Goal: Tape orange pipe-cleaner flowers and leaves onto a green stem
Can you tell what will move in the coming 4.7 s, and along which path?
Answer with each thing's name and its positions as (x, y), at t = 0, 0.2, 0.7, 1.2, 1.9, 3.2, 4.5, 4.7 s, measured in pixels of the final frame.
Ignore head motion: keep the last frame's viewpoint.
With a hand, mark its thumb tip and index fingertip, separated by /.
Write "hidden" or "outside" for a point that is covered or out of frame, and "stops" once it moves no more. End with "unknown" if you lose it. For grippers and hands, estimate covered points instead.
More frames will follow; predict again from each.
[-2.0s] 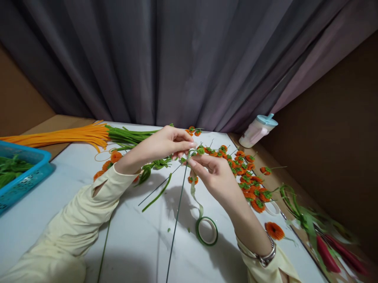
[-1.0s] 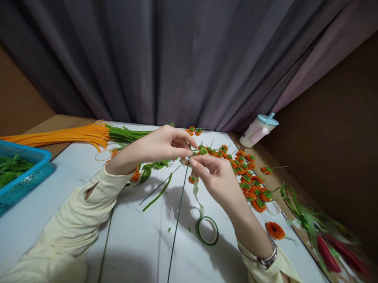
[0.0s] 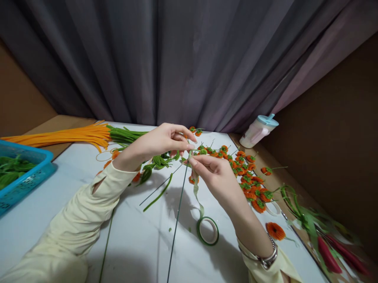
left hand: (196, 149)/(196, 144) (196, 147)/(196, 144) (197, 145)/(196, 139) (197, 156)/(196, 160) (197, 157)/(193, 162) stops
right hand: (190, 158)/(185, 169) (189, 157)/(186, 170) (199, 151)/(198, 151) (200, 149)/(200, 150) (199, 151)/(198, 152) (202, 152)/(197, 150) (205, 153)/(197, 154) (204, 151)/(197, 149)

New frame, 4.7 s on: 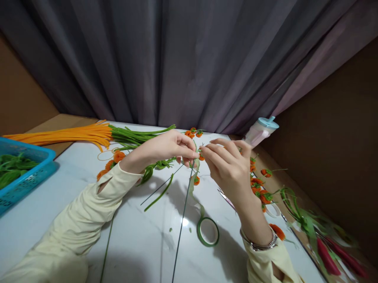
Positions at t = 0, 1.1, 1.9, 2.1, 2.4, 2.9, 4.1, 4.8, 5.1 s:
green wire stem with leaf: (184, 214) (182, 211) (198, 208) (203, 198) (203, 193) (207, 186) (187, 192) (182, 198) (180, 198)
roll of green floral tape: (208, 232) (201, 231) (203, 228) (196, 226) (186, 223) (185, 220) (185, 219) (190, 219) (193, 220)
left hand: (200, 157)/(195, 161) (202, 152)/(192, 158) (217, 156)/(209, 166) (220, 151)/(216, 163) (220, 147)/(216, 158) (130, 152)/(129, 156) (122, 155)/(122, 150) (120, 155)/(121, 150) (119, 154)/(119, 147)
right hand: (206, 152)/(199, 150) (192, 159)/(199, 173) (206, 166)/(202, 182) unknown

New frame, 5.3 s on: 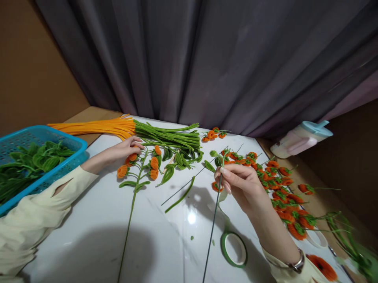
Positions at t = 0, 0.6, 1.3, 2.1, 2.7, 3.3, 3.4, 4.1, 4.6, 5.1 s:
green wire stem with leaf: (215, 215) (215, 215) (215, 222) (218, 234) (224, 247) (249, 264) (249, 259) (227, 244) stops
roll of green floral tape: (234, 249) (233, 248) (243, 257) (258, 271) (262, 277) outside outside (258, 280) stops
orange pipe-cleaner flower: (217, 186) (217, 186) (217, 186) (217, 186) (217, 186) (217, 186) (217, 185) (218, 179) (219, 173) (218, 172)
right hand: (222, 169)/(217, 176) (222, 170)/(218, 177) (222, 170)/(215, 174) (222, 173)/(214, 180) (233, 175)/(231, 184) (254, 188)/(246, 196) (253, 187)/(246, 196) (231, 181)/(232, 191) (235, 179)/(233, 186) (232, 178)/(235, 190)

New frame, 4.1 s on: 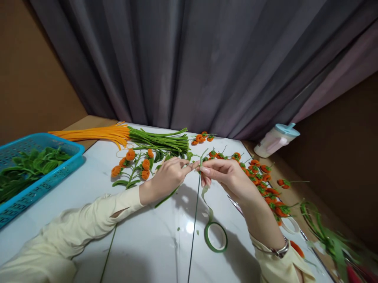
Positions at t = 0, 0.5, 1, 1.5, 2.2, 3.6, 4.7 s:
orange pipe-cleaner flower: (203, 175) (202, 170) (202, 169) (202, 157) (201, 164) (203, 153) (220, 149)
left hand: (186, 168)/(195, 166) (184, 168)/(196, 164) (188, 167)/(199, 163) (187, 167)/(197, 162) (187, 165)/(195, 162) (197, 161)/(195, 154) (203, 159)/(208, 162)
right hand: (201, 169)/(203, 177) (204, 167)/(205, 173) (203, 167)/(207, 177) (203, 168)/(204, 174) (202, 166)/(203, 175) (200, 166)/(195, 168) (201, 164)/(204, 180)

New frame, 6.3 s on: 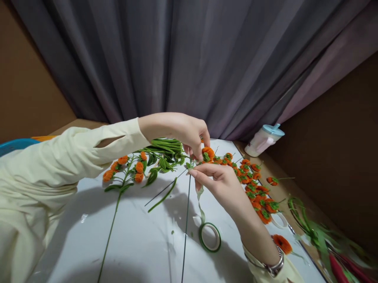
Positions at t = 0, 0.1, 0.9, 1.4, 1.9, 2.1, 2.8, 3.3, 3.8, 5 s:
green wire stem with leaf: (187, 216) (187, 217) (189, 219) (192, 221) (191, 220) (188, 221) (193, 221) (196, 222) (207, 224) (198, 219)
orange pipe-cleaner flower: (207, 154) (206, 153) (206, 153) (206, 157) (209, 156) (209, 156) (210, 157) (212, 157) (223, 162) (227, 165)
left hand: (203, 158)/(208, 155) (200, 158)/(208, 155) (198, 157)/(212, 156) (197, 161)/(214, 161) (198, 160)/(215, 159) (198, 160)/(212, 160) (198, 163)/(215, 162) (199, 164)/(213, 164) (212, 169)/(233, 170) (210, 167)/(241, 145)
right hand: (190, 169)/(190, 182) (190, 169)/(190, 184) (192, 169)/(190, 179) (199, 177)/(194, 185) (197, 171)/(203, 191) (193, 172)/(195, 184) (196, 172)/(195, 181) (199, 173)/(197, 181) (206, 178)/(201, 184) (200, 178)/(202, 192)

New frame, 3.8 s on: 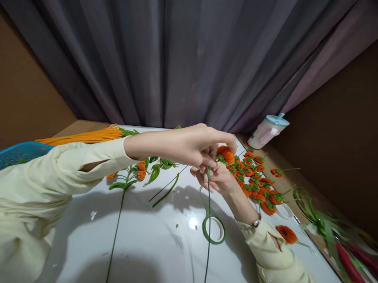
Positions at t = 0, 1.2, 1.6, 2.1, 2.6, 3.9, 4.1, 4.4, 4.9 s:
green wire stem with leaf: (210, 218) (200, 213) (199, 208) (198, 209) (194, 211) (188, 197) (190, 188) (188, 184) (184, 190)
roll of green floral tape: (213, 230) (217, 231) (212, 225) (215, 223) (215, 221) (203, 209) (199, 202) (195, 200) (198, 203)
orange pipe-cleaner flower: (225, 156) (229, 158) (192, 136) (179, 149) (183, 143) (173, 155) (180, 147) (178, 147) (175, 148)
left hand: (214, 163)/(235, 163) (211, 161)/(242, 136) (175, 142)/(182, 129) (187, 152)/(187, 154) (203, 154)/(192, 158) (186, 141)/(184, 154) (151, 135)/(151, 140) (131, 154)/(130, 158) (141, 140)/(140, 143)
right hand: (207, 172)/(203, 178) (200, 172)/(204, 187) (200, 156)/(198, 167) (197, 158)/(202, 181) (194, 160)/(192, 175) (191, 168)/(189, 178) (193, 168)/(191, 177) (188, 166)/(195, 181) (186, 165)/(184, 174)

